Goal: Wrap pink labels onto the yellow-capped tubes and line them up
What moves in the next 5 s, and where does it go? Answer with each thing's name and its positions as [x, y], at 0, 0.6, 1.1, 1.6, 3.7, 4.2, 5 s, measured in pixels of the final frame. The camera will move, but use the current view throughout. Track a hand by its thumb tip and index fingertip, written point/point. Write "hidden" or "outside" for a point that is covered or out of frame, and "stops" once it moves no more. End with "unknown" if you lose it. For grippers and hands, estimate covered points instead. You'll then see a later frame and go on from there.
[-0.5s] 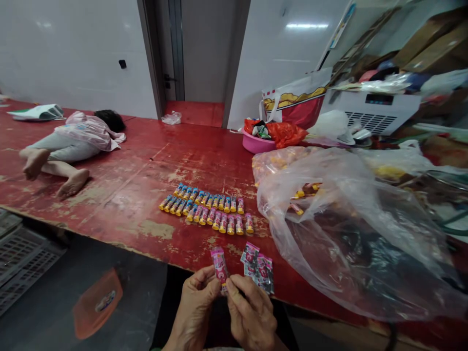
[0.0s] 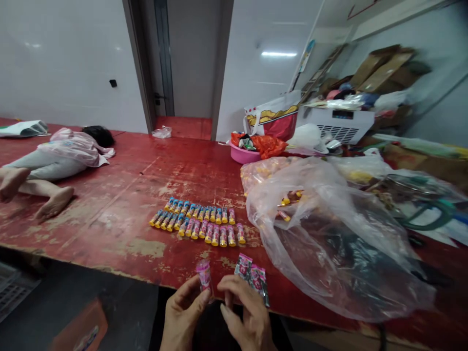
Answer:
yellow-capped tube with pink label: [205, 280] [251, 228] [241, 236] stops
left hand: [212, 292]/[208, 277] [210, 288]/[206, 276] [210, 283]/[208, 275] [208, 281]/[206, 274] unknown
right hand: [223, 298]/[218, 288] [249, 227]/[249, 228] [238, 229]/[243, 233] [259, 236]/[254, 236] unknown

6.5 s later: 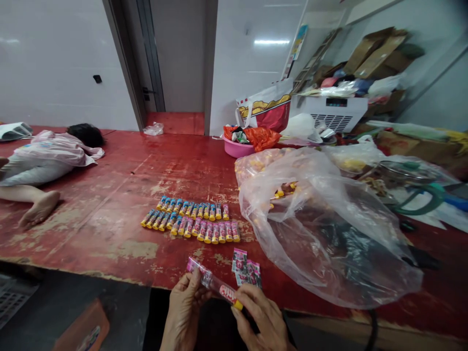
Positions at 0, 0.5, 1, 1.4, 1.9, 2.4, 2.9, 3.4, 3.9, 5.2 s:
pink label sleeve: [201, 273] [205, 277] [206, 274] [214, 277] [218, 283] [219, 285] [220, 282] [222, 285] [221, 286] [246, 224]
yellow-capped tube: [230, 295] [231, 296] [222, 294] [219, 285] [221, 292] [223, 294] [223, 289] [225, 293] [223, 294] [246, 228]
left hand: [200, 269]/[201, 275] [204, 271]/[206, 277] [208, 278]/[209, 279] [220, 287]/[221, 287] [217, 284]/[223, 291] [223, 291]/[225, 305] [226, 294]/[230, 288] [227, 298]/[232, 287] [224, 296]/[232, 291] [218, 295]/[217, 282]
right hand: [243, 311]/[235, 310] [247, 314]/[237, 307] [235, 316]/[229, 308] [230, 311]/[223, 304] [240, 306]/[230, 293] [243, 306]/[231, 299] [242, 303]/[231, 295] [238, 305]/[230, 269] [238, 310]/[225, 268] [243, 223]/[246, 225]

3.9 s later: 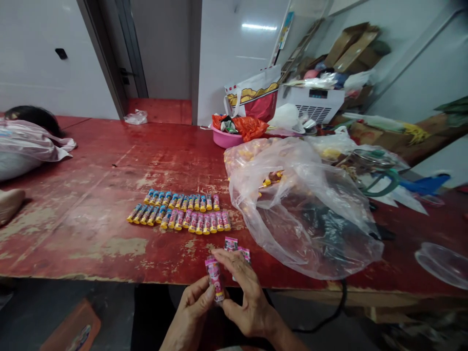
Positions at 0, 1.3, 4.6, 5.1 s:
pink label sleeve: [214, 276] [235, 213] hidden [226, 213]
yellow-capped tube: [216, 284] [236, 217] hidden [227, 215]
left hand: [217, 286]/[224, 279] [211, 285]/[210, 272] unknown
right hand: [230, 296]/[217, 259] [233, 212]/[236, 215] [204, 206]/[200, 203] [199, 211]/[197, 195]

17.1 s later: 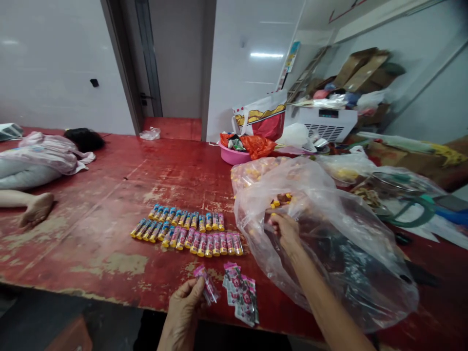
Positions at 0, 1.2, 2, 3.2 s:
pink label sleeve: [206, 285] [199, 287] [211, 292] [217, 296]
yellow-capped tube: [272, 223] [222, 307] [216, 307] [222, 309]
left hand: [205, 280]/[203, 283] [199, 284]/[201, 291] [212, 301]/[215, 300] [219, 310]/[222, 311]
right hand: [271, 208]/[270, 213] [226, 319]/[232, 314] [229, 323]/[221, 308] [239, 328]/[228, 318]

